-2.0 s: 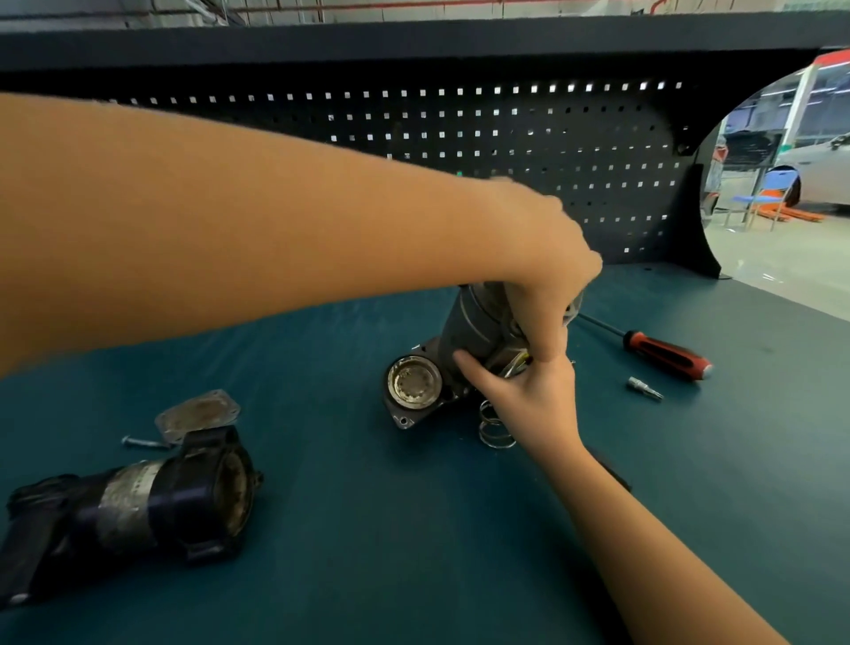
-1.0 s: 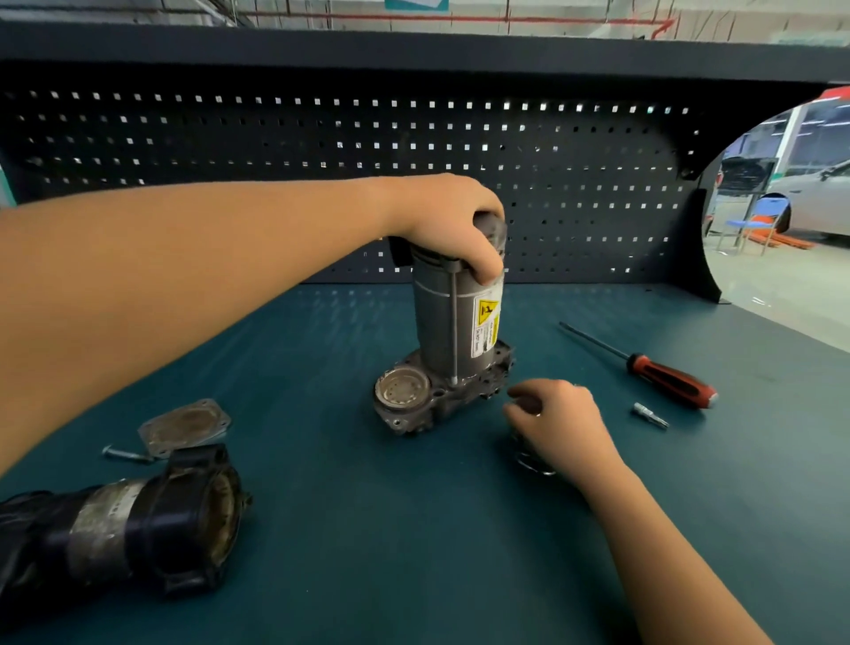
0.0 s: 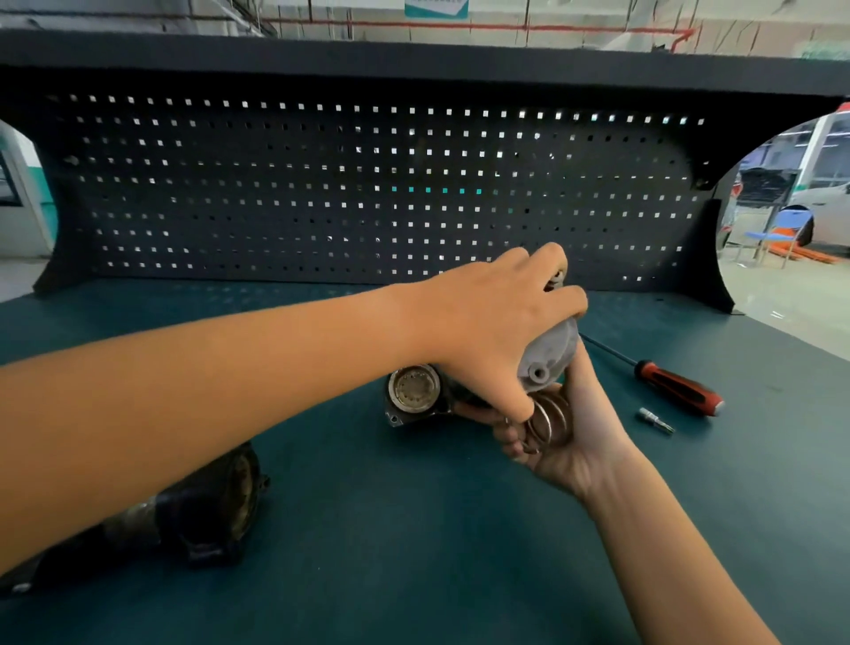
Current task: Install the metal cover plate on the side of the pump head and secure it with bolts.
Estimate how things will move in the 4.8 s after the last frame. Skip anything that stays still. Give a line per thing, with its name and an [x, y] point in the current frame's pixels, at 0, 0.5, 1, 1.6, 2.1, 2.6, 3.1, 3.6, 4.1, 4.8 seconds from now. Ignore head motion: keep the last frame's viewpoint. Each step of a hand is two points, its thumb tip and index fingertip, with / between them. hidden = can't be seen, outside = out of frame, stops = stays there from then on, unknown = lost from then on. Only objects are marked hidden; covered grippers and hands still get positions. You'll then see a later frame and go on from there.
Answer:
gray metal pump and motor assembly: [498, 366] [486, 391] [475, 428] [463, 429] stops
black cylindrical dryer canister: [139, 525] [139, 525] [139, 525] [139, 525] [139, 525] [139, 525] [87, 514] outside [187, 533] [249, 483]
metal coil spring: [547, 420] [520, 445] [563, 447] [547, 470] [548, 407] [422, 367] [383, 397] [388, 389] [394, 391] [397, 389]
left hand: [527, 406]/[572, 309] [500, 431]/[531, 305] [479, 505]/[504, 393] [502, 480]/[484, 428] [523, 481]/[498, 428] unknown
right hand: [563, 311]/[483, 368] [502, 335]/[478, 408] [515, 358]/[502, 403] [480, 378]/[489, 418] [534, 368]/[526, 362] [418, 335]/[405, 327] [396, 373]/[378, 373] [406, 362]/[384, 358] [403, 362]/[397, 343] [400, 363]/[392, 346]

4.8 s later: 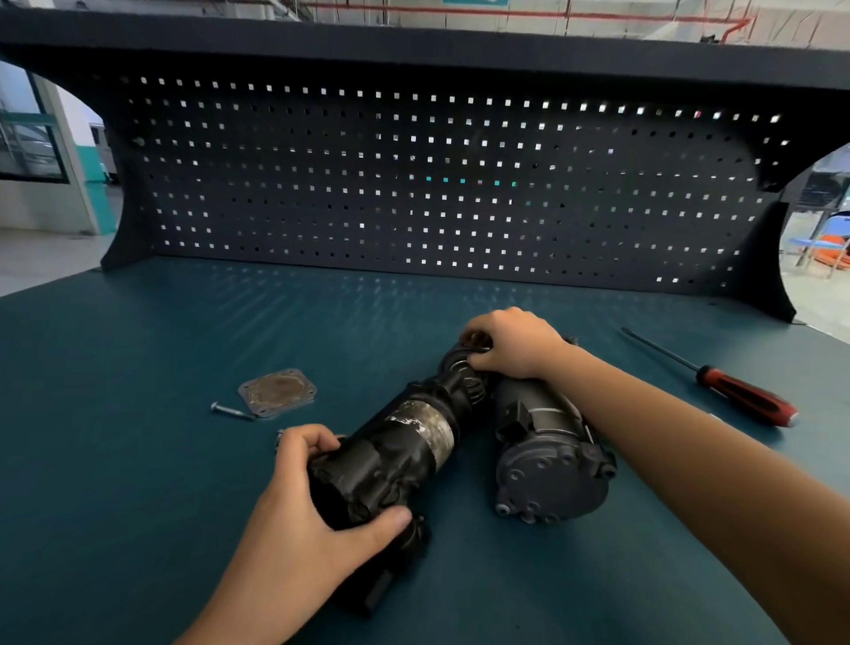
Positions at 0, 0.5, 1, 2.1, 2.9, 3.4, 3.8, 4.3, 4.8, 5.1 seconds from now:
gray metal pump and motor assembly: [539, 426] [538, 423] [538, 423] [531, 414] [521, 398] [520, 399] [542, 400] [542, 398] [548, 401] [549, 399]
black cylindrical dryer canister: [394, 459] [439, 434] [472, 405] [454, 407] [474, 406] [469, 407] [467, 403] [378, 412] [371, 363] [370, 362]
metal coil spring: [469, 379] hidden hidden hidden hidden hidden hidden [474, 403] [474, 403] [473, 390]
left hand: [410, 546]/[352, 441] [451, 490]/[417, 414] [503, 459]/[482, 387] [483, 470]/[463, 399] [499, 466]/[504, 422] [483, 413]/[500, 429] [500, 417]/[466, 391] [351, 412]/[356, 388] [348, 355]/[322, 330] [476, 409]/[490, 388]
right hand: [467, 354]/[457, 337] [477, 333]/[466, 331] [511, 328]/[506, 347] [544, 471]/[573, 380] [516, 426]/[516, 362] [548, 409]/[588, 358] [593, 415]/[577, 441] [586, 409]/[572, 399] [593, 414]/[578, 413] [597, 420]/[580, 409]

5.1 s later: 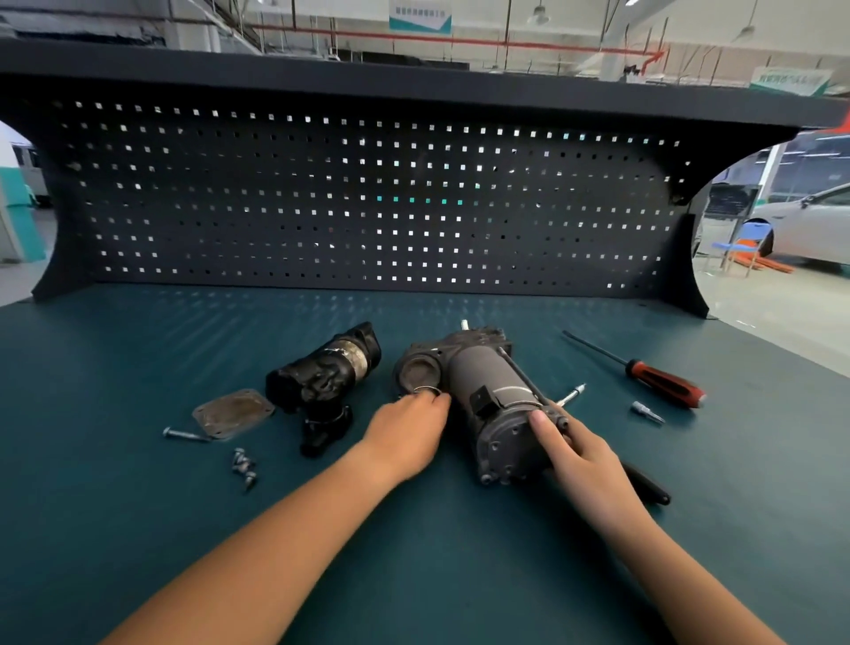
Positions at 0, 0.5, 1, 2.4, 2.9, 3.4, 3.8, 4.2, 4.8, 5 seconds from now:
gray metal pump and motor assembly: [489, 396] [487, 403] [456, 403] [467, 482] [451, 421] [470, 423] [475, 425] [496, 421] [527, 415] [529, 420]
metal coil spring: [425, 395] [370, 449] [357, 439] stops
left hand: [429, 413]/[442, 393] [411, 455]/[404, 426] [467, 444]/[402, 411] [398, 614]/[401, 464] unknown
right hand: [531, 412]/[519, 404] [516, 434]/[521, 426] [505, 457]/[488, 435] [485, 326]/[488, 354] [462, 294]/[462, 303] [454, 290]/[456, 305] [460, 287]/[457, 304] [510, 288]/[500, 298] [590, 319]/[575, 305] [606, 342]/[592, 320]

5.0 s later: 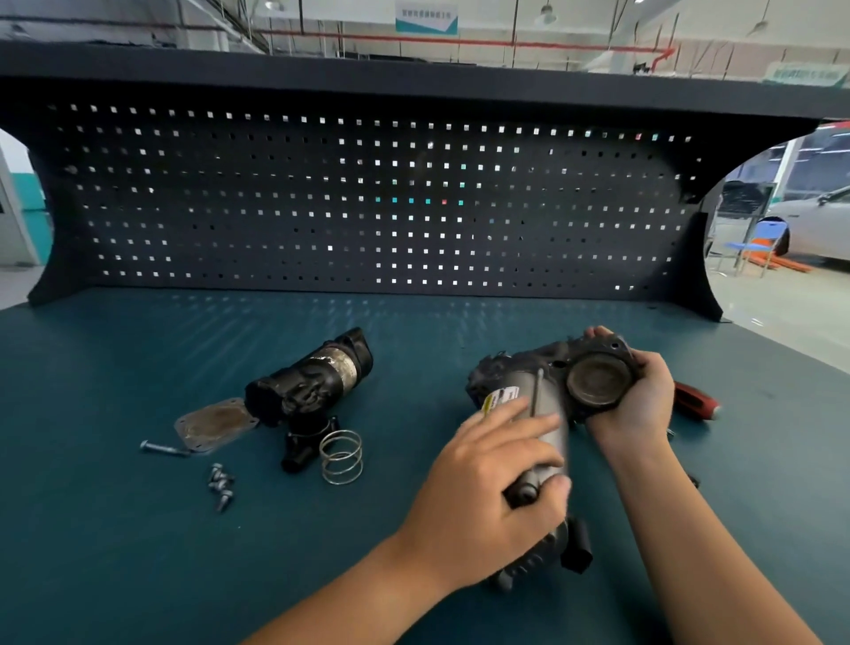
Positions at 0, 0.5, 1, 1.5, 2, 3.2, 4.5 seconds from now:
gray metal pump and motor assembly: [525, 439] [517, 435] [512, 430] [470, 427] [447, 427] [416, 422] [465, 442]
metal coil spring: [341, 456] [341, 456] [341, 456] [341, 456] [341, 456] [340, 456] [526, 375]
left hand: [562, 474]/[562, 465] [555, 467]/[548, 472] [545, 458]/[538, 466] [494, 449]/[492, 458] [495, 463]/[484, 476] [345, 421]/[353, 415] [309, 397]/[280, 359]
right hand: [611, 351]/[596, 328] [638, 332]/[605, 364] [600, 335]/[591, 351] [554, 340]/[545, 350] [535, 349]/[529, 354] [513, 366]/[504, 356] [503, 369]/[519, 362]

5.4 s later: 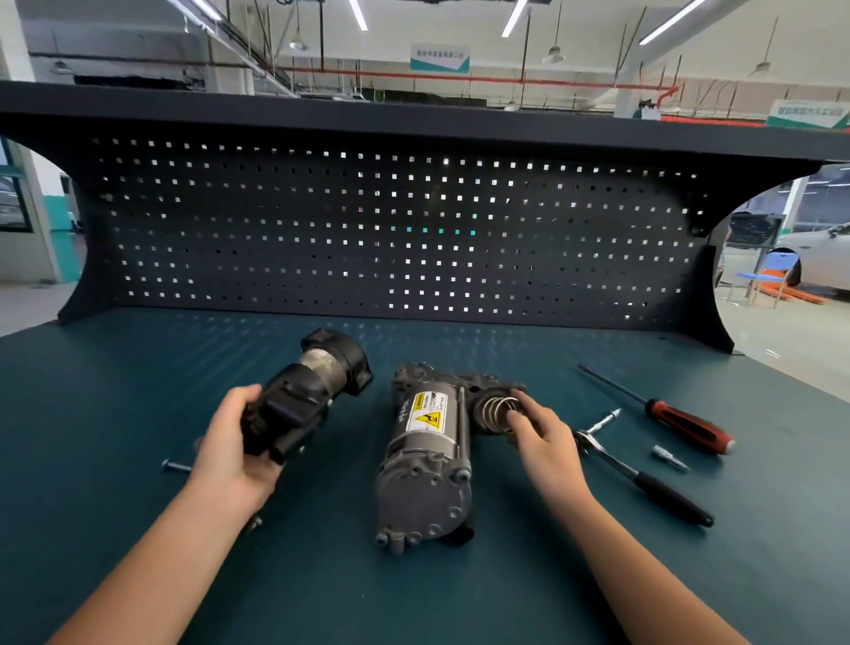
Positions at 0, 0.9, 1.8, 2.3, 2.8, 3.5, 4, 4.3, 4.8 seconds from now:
black cylindrical dryer canister: [300, 396] [438, 456] [504, 501] [534, 522] [524, 501] [539, 500] [544, 528] [532, 527] [533, 514]
left hand: [264, 385]/[269, 387] [389, 479]/[376, 421] unknown
right hand: [507, 410]/[509, 386] [503, 421]/[512, 424] [504, 413]/[504, 408] [503, 412]/[498, 407] [511, 409]/[508, 409] [513, 414]/[511, 417] [508, 412]/[505, 414] [508, 422]/[506, 415] [516, 430]/[507, 415]

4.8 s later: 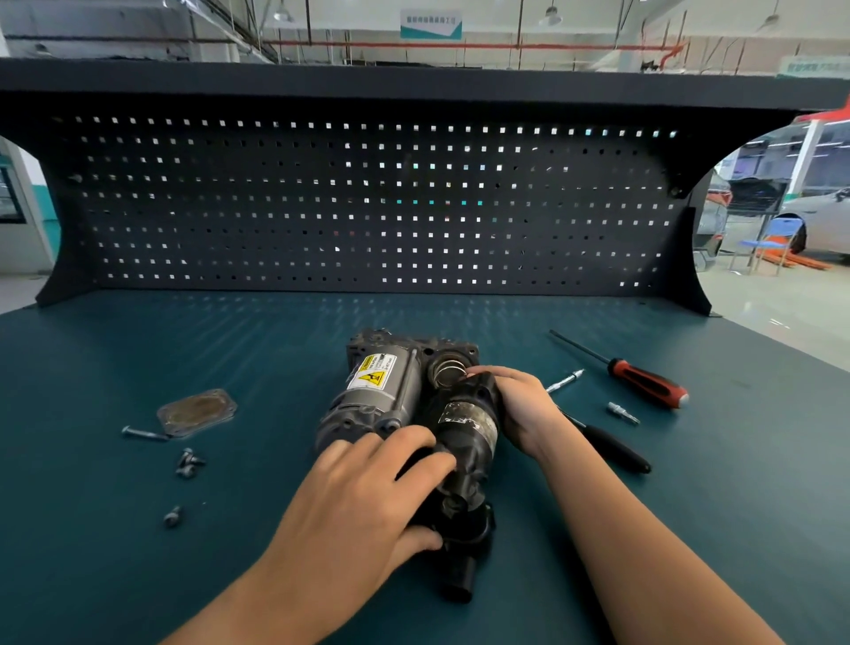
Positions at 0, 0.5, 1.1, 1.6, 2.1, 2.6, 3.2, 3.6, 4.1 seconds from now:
gray metal pump and motor assembly: [372, 400] [382, 405] [381, 401] [376, 398] [374, 404] [373, 401] [382, 390] [391, 381] [375, 388]
black cylindrical dryer canister: [460, 460] [463, 439] [463, 432] [460, 434] [460, 433] [455, 419] [456, 412] [454, 412] [445, 414]
left hand: [433, 579]/[447, 466] [448, 560]/[452, 471] [452, 555]/[450, 477] [447, 555]/[448, 478] [449, 548]/[449, 473] [440, 534]/[446, 463] [434, 514]/[444, 446] [440, 492]/[466, 426] [450, 464]/[430, 340]
right hand: [470, 390]/[459, 375] [469, 368]/[457, 374] [473, 352]/[461, 376] [464, 347]/[446, 375] [467, 344]/[444, 376] [469, 344]/[458, 388] [467, 366]/[452, 358] [464, 367]/[469, 355] [480, 381]/[483, 362]

